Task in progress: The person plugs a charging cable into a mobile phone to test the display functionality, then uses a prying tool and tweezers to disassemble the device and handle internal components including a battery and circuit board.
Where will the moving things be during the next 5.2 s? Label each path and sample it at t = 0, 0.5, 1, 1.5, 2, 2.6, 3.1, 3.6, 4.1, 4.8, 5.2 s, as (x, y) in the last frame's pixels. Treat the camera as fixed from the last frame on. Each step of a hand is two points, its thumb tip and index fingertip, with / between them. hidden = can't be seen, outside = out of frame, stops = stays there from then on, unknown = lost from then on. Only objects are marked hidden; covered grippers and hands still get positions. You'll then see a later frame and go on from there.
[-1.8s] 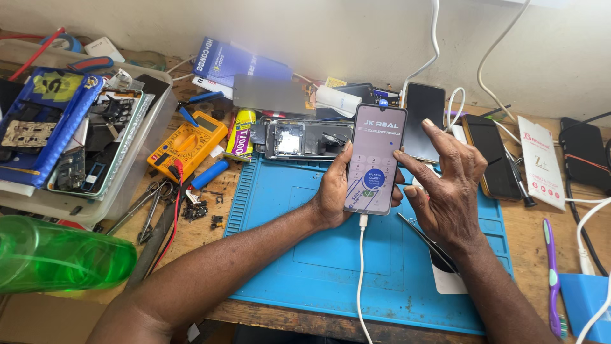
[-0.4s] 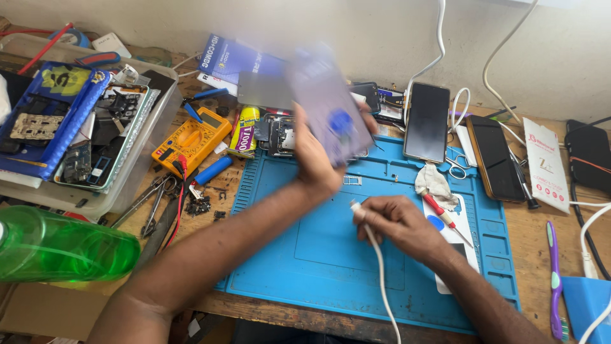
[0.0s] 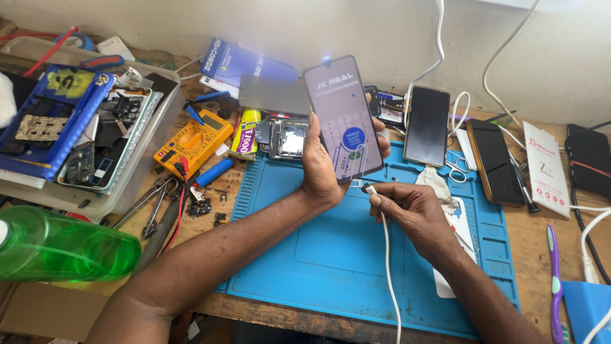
smartphone with printed screen film and open back: (343, 118) (361, 136) (372, 143) (377, 185) (363, 180) (355, 180) (344, 178) stops
white charging cable: (388, 263) (387, 272) (393, 264) (397, 261) (404, 214) (432, 225) (365, 276) (361, 286) stops
left hand: (308, 110)/(365, 99) (328, 126)/(382, 135) (340, 131)/(393, 137) (340, 161)/(402, 185) (336, 160)/(386, 178) (328, 161)/(376, 167) (315, 162)/(363, 165) (313, 162)/(362, 162) (313, 162)/(362, 163) (315, 162)/(364, 161) (316, 163)/(366, 166)
right hand: (372, 198)/(364, 192) (367, 220)/(376, 213) (365, 224)/(372, 217) (379, 204)/(381, 198) (391, 180)/(393, 170) (442, 200)/(428, 186) (359, 251)/(353, 257) (353, 248)/(348, 255) stops

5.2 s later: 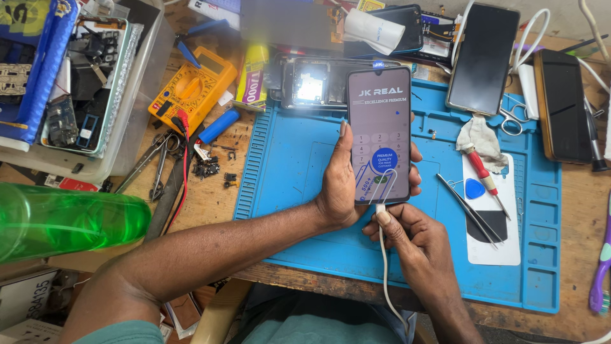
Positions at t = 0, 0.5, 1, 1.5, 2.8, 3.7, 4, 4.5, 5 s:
smartphone with printed screen film and open back: (379, 135) (380, 136) (418, 139) (436, 127) (428, 133) (425, 142) (430, 135) (429, 126) (429, 124)
white charging cable: (386, 272) (385, 274) (403, 260) stops
left hand: (341, 122)/(405, 124) (344, 122)/(407, 124) (392, 138)/(428, 162) (407, 176)/(407, 169) (391, 190)/(399, 155) (387, 199)/(399, 158) (394, 194)/(403, 153) (394, 189)/(400, 152) (393, 188)/(398, 149)
right hand: (382, 215)/(373, 224) (392, 210)/(382, 205) (422, 202)/(418, 190) (430, 184)/(429, 162) (457, 151)/(428, 142) (463, 145)/(432, 149) (464, 142)/(436, 135) (431, 182)/(451, 111) (418, 186)/(457, 106)

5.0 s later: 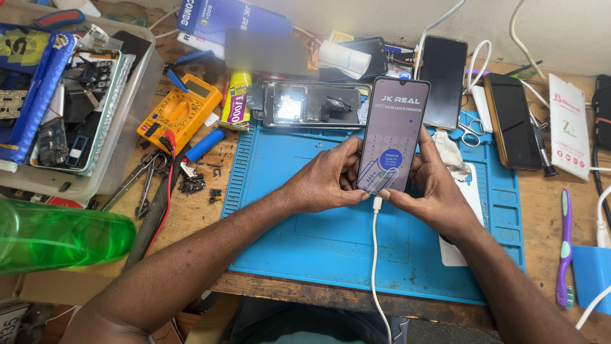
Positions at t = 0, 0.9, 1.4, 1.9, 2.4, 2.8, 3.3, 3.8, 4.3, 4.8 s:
smartphone with printed screen film and open back: (392, 137) (392, 140) (394, 136) (402, 155) (401, 154) (399, 156) stops
left hand: (365, 196)/(368, 161) (367, 198)/(374, 157) (369, 192)/(372, 159) (367, 207)/(377, 170) (368, 208)/(379, 169) (366, 208)/(380, 165) (366, 208)/(379, 164) stops
right hand: (387, 193)/(415, 121) (401, 180)/(413, 128) (404, 177)/(412, 128) (451, 133)/(424, 123) (453, 139)/(465, 100) (440, 146)/(446, 110) (470, 153)/(455, 127) (439, 154)/(431, 134) (449, 143)/(433, 122) (418, 162)/(407, 147)

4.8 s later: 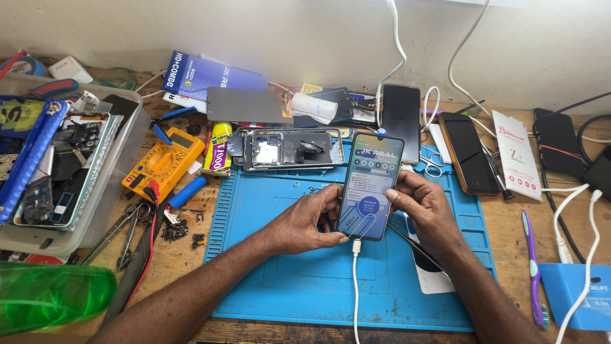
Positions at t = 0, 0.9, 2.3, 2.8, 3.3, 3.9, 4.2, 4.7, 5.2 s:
smartphone with printed screen film and open back: (370, 186) (370, 184) (320, 196) (322, 191) (351, 222) (306, 253) (281, 236) (287, 235) (295, 248)
white charging cable: (356, 291) (356, 291) (356, 291) (356, 291) (356, 291) (356, 291) (360, 318) (425, 318) (525, 283)
left hand: (345, 241)/(351, 200) (347, 239)/(352, 193) (308, 183)/(336, 167) (302, 193)/(337, 165) (336, 198)/(351, 208) (347, 225)/(342, 230) (324, 227)/(316, 221) (335, 228)/(332, 207) (345, 246)/(340, 223)
right hand: (390, 195)/(380, 181) (377, 212)/(373, 186) (348, 226)/(354, 193) (364, 229)/(365, 208) (397, 190)/(392, 166) (361, 218)/(354, 207) (353, 281)/(356, 256) (430, 267)/(421, 250) (491, 182)/(493, 171)

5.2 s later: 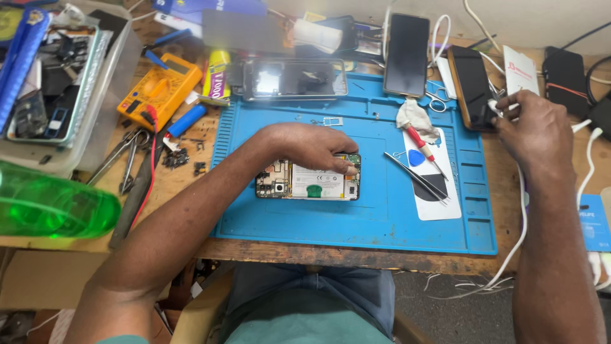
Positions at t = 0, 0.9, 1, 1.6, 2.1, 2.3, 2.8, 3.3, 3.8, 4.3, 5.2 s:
smartphone with printed screen film and open back: (307, 178) (261, 107) (281, 131) (345, 190) (358, 196) (362, 193) (364, 194) (366, 195) (355, 189) stops
white packet with red print: (521, 73) (366, 169) (353, 178) (349, 209) stops
left hand: (356, 175)/(351, 158) (304, 81)/(304, 74) (332, 113)/(331, 102) (393, 191)/(394, 167) (374, 194)/(382, 175) (368, 219)/(391, 188) (369, 220)/(397, 193) (369, 222)/(397, 198) (392, 274)/(424, 234) (415, 335)/(440, 306) (413, 336)/(425, 317)
right hand: (504, 120)/(506, 110) (400, 204)/(379, 182) (370, 224)/(346, 202) (416, 185)/(415, 167) (423, 204)/(420, 190) (413, 212)/(410, 196) (411, 214)/(408, 197) (426, 325)/(417, 312) (453, 288)/(457, 280) (502, 293)/(490, 290) (478, 312)/(491, 300)

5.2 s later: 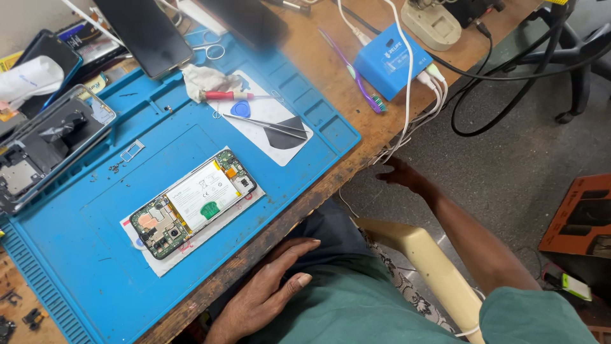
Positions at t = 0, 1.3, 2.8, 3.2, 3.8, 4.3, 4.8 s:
second white USB cable: hidden hidden (377, 201) (350, 205) (285, 212) (295, 230) (304, 187)
left hand: (310, 275)/(316, 245) (301, 262)/(303, 234) (363, 285)/(370, 275) (348, 279)/(341, 273) (218, 229)/(216, 209) (222, 222)/(206, 193) (211, 212)/(202, 172)
right hand: (378, 176)/(380, 159) (376, 196)/(372, 185) (405, 213)/(394, 205) (355, 188)/(331, 182) (332, 198)/(315, 192) (260, 186)/(248, 173) (241, 159)/(225, 151)

